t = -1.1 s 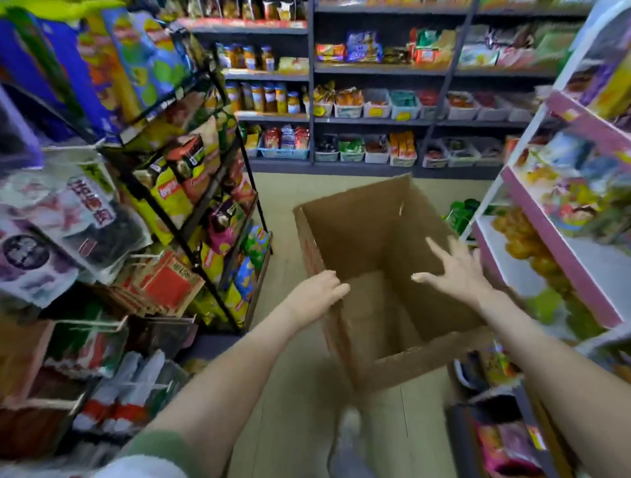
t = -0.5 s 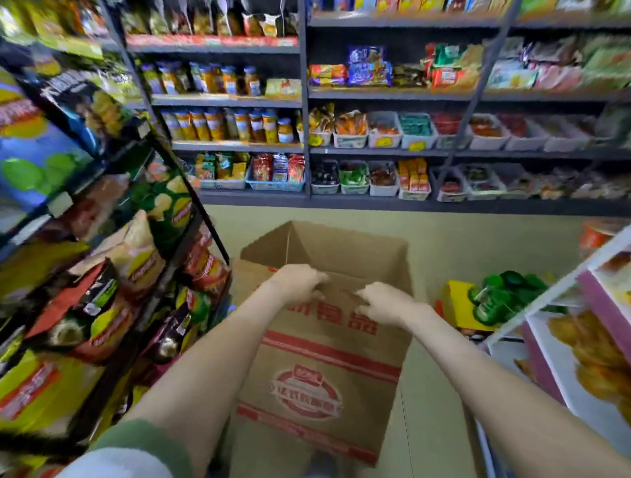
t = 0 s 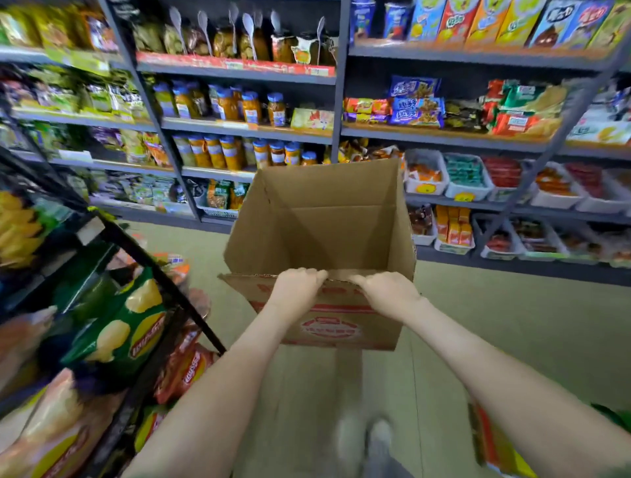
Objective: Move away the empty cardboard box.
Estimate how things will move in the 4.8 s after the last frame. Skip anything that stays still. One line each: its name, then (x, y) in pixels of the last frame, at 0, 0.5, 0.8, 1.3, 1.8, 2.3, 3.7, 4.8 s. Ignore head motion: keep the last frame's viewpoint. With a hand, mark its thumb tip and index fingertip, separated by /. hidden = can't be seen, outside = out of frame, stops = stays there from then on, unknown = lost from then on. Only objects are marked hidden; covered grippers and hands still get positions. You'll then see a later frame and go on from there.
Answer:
open brown cardboard box with red print: (323, 258) (244, 184) (185, 176) (110, 145) outside outside outside outside
left hand: (305, 299)/(311, 295) (239, 215)/(244, 205) (182, 188)/(185, 179) (103, 149)/(98, 146) outside outside outside outside
right hand: (370, 282)/(344, 272) (277, 178)/(252, 174) (211, 154)/(187, 155) (123, 126)/(102, 132) outside outside outside outside

